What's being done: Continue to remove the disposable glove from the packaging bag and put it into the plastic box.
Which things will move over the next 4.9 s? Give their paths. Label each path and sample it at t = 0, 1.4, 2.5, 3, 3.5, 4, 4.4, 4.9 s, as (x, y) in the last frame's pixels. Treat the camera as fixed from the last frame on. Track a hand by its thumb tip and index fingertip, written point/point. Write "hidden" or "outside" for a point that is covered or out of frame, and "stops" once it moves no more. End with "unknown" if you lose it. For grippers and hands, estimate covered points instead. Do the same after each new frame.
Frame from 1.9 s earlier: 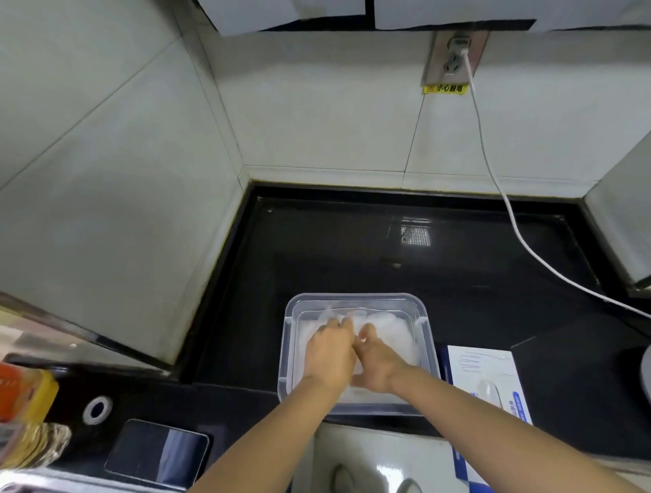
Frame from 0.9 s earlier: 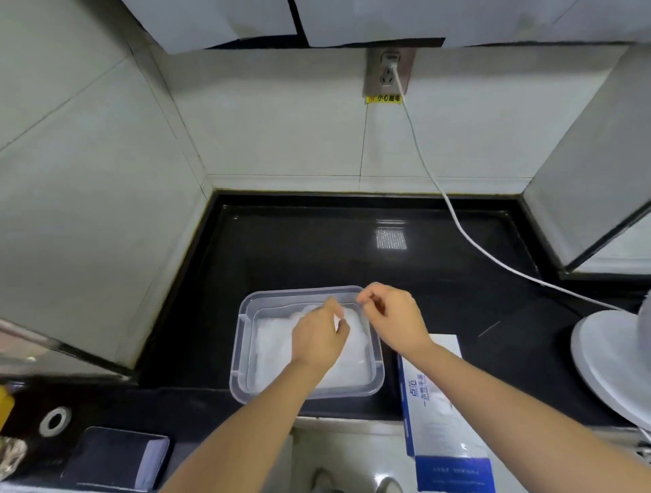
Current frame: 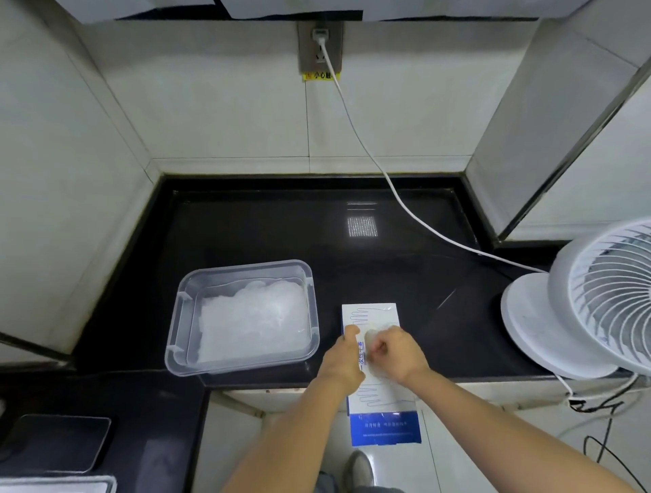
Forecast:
clear disposable glove: (371, 341) (262, 315) (248, 321) hidden hidden hidden hidden hidden
clear disposable glove: hidden hidden hidden hidden hidden (373, 338) (376, 337) (358, 293)
left hand: (362, 372)/(358, 327) (221, 291)/(220, 297) (231, 342)/(231, 297) (229, 322)/(230, 296) (334, 290)/(332, 288) (365, 373)/(359, 326) (363, 376)/(359, 327) (357, 335)/(357, 328)
right hand: (372, 348)/(371, 359) (274, 312)/(274, 292) (260, 331)/(254, 294) (257, 315)/(255, 294) (345, 298)/(344, 304) (368, 352)/(364, 344) (378, 312)/(377, 315) (377, 272)/(366, 279)

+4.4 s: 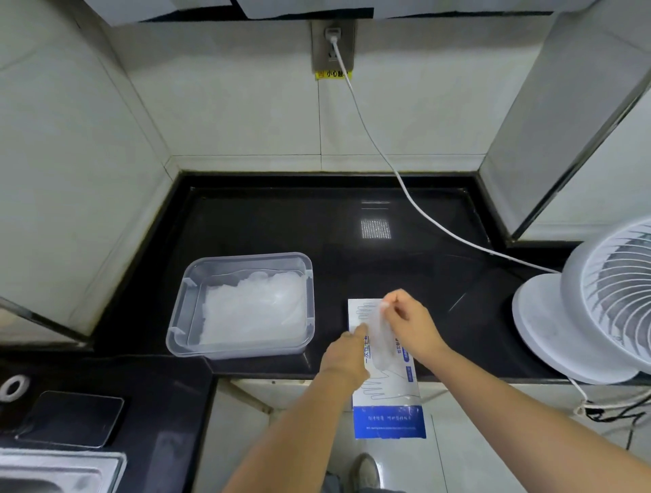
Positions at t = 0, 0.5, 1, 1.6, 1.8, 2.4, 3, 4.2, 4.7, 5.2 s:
clear disposable glove: (380, 330) (363, 285) (331, 259) (263, 286) (253, 306) (265, 313) hidden hidden hidden hidden
clear disposable glove: hidden hidden hidden hidden hidden hidden hidden (372, 299) (343, 293) (282, 303)
left hand: (367, 370)/(365, 322) (362, 328)/(363, 322) (289, 260)/(295, 267) (223, 275)/(220, 280) (222, 282)/(222, 275) (248, 319)/(249, 285) (244, 316)/(243, 290) (364, 346)/(363, 328) (331, 252)/(330, 272) (252, 276)/(258, 285)
right hand: (384, 306)/(382, 309) (383, 265)/(371, 272) (349, 259)/(331, 275) (305, 236)/(299, 227) (245, 265)/(230, 266) (270, 328)/(261, 290) (266, 297)/(265, 286) (390, 266)/(378, 284) (350, 262)/(337, 282) (284, 277)/(292, 271)

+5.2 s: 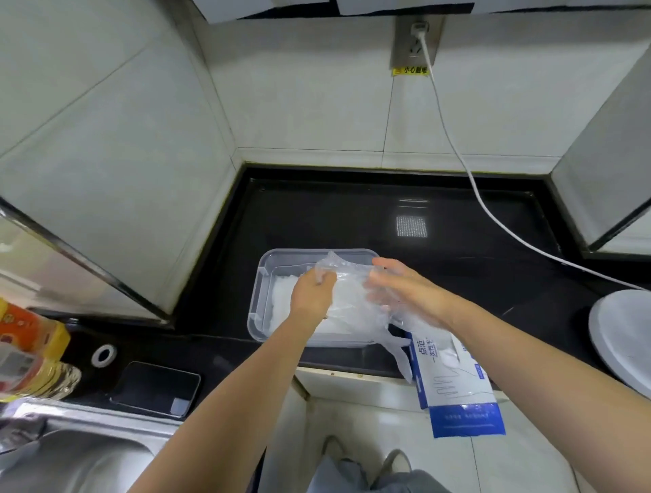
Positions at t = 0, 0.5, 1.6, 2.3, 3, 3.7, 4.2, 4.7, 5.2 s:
clear disposable glove: (358, 300) (334, 300) (323, 306) hidden hidden hidden hidden hidden hidden
clear disposable glove: hidden hidden hidden hidden hidden (441, 309) (448, 289) (416, 296) (350, 289)
left hand: (327, 271)/(331, 280) (296, 271)/(299, 281) (303, 317)/(301, 283) (359, 276)/(356, 264) (422, 364)/(418, 322) (427, 368)/(415, 318) (426, 355)/(418, 323) (391, 259)/(396, 276) (334, 253)/(328, 258)
right hand: (368, 275)/(368, 269) (356, 280)/(357, 265) (340, 326)/(338, 295) (390, 267)/(385, 273) (436, 348)/(430, 350) (461, 293)/(461, 298) (456, 274)/(446, 284) (414, 289)/(416, 297) (362, 242)/(350, 261)

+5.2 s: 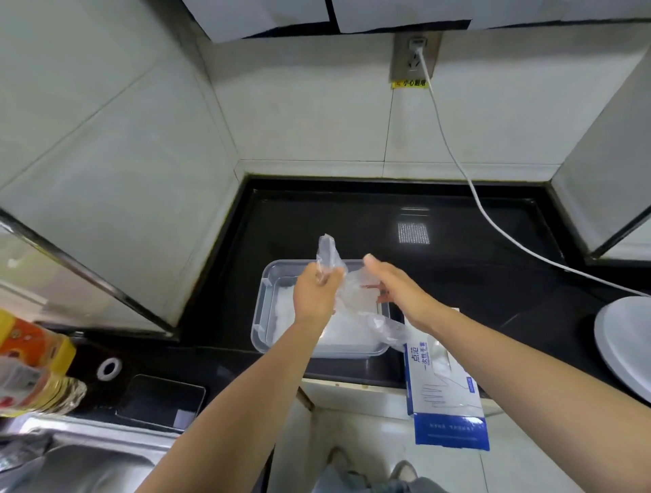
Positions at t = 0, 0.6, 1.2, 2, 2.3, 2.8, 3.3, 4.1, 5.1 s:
clear disposable glove: (354, 300) (338, 302) (326, 311) (326, 318) hidden hidden hidden hidden hidden
clear disposable glove: hidden hidden hidden hidden hidden hidden (434, 345) (441, 300) (335, 301)
left hand: (337, 264)/(331, 269) (289, 279)/(288, 287) (300, 303)/(295, 276) (313, 338)/(311, 296) (320, 300)/(312, 282) (442, 332)/(433, 325) (430, 376)/(424, 332) (409, 278)/(426, 290) (291, 275)/(289, 284)
right hand: (366, 254)/(353, 272) (370, 247)/(375, 236) (330, 324)/(324, 292) (340, 341)/(329, 298) (351, 284)/(338, 291) (444, 341)/(439, 345) (434, 349)/(432, 356) (453, 279)/(443, 290) (374, 254)/(369, 247)

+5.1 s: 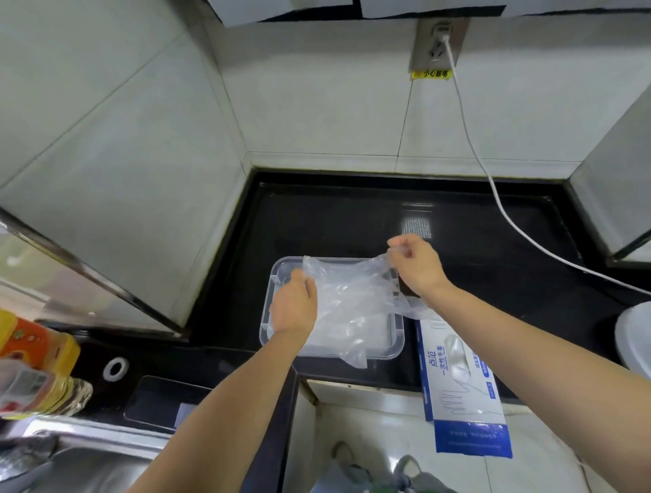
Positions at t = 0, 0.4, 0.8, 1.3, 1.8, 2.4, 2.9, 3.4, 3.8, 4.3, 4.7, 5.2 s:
clear disposable glove: (352, 303) (335, 314) (334, 309) (336, 317) hidden hidden hidden hidden hidden hidden hidden hidden
clear disposable glove: hidden hidden hidden hidden hidden (454, 351) (469, 334) (480, 326) (446, 310) (372, 301) (347, 307) (341, 308)
left hand: (306, 276)/(303, 285) (295, 292)/(287, 273) (322, 321)/(324, 293) (322, 345)/(318, 298) (366, 281)/(364, 279) (461, 383)/(450, 345) (452, 387)/(443, 343) (452, 293)/(461, 305) (406, 287)/(399, 286) (336, 280)/(334, 292) (306, 293)/(296, 278) (322, 296)/(324, 280)
right hand: (392, 255)/(387, 248) (347, 305)/(335, 290) (337, 328)/(333, 296) (343, 342)/(339, 305) (402, 279)/(400, 286) (454, 363)/(450, 357) (484, 314)/(481, 317) (484, 305)/(471, 314) (474, 272)/(437, 290) (405, 296)/(404, 300) (363, 270)/(351, 272) (343, 323)/(332, 298)

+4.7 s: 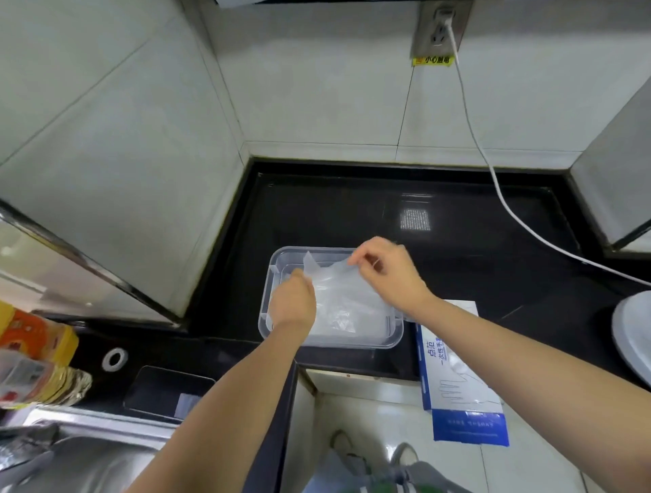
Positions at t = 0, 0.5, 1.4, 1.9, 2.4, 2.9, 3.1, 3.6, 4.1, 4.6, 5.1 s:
clear disposable glove: hidden hidden hidden hidden (452, 341) (468, 314) (478, 313) (434, 293) (362, 294) (341, 303) (342, 302)
left hand: (305, 283)/(295, 269) (321, 286)/(323, 270) (324, 296)/(320, 276) (459, 310)/(453, 304) (450, 379)/(441, 335) (453, 364)/(443, 329) (447, 303)/(448, 308) (399, 271)/(405, 275) (327, 257)/(322, 269) (305, 284)/(295, 263) (333, 302)/(328, 283)
right hand: (362, 260)/(350, 262) (342, 313)/(331, 288) (352, 296)/(343, 286) (454, 328)/(452, 337) (454, 352)/(450, 360) (489, 291)/(482, 290) (486, 287)/(476, 287) (455, 259)/(422, 282) (406, 273)/(402, 276) (336, 281)/(324, 289) (347, 318)/(332, 285)

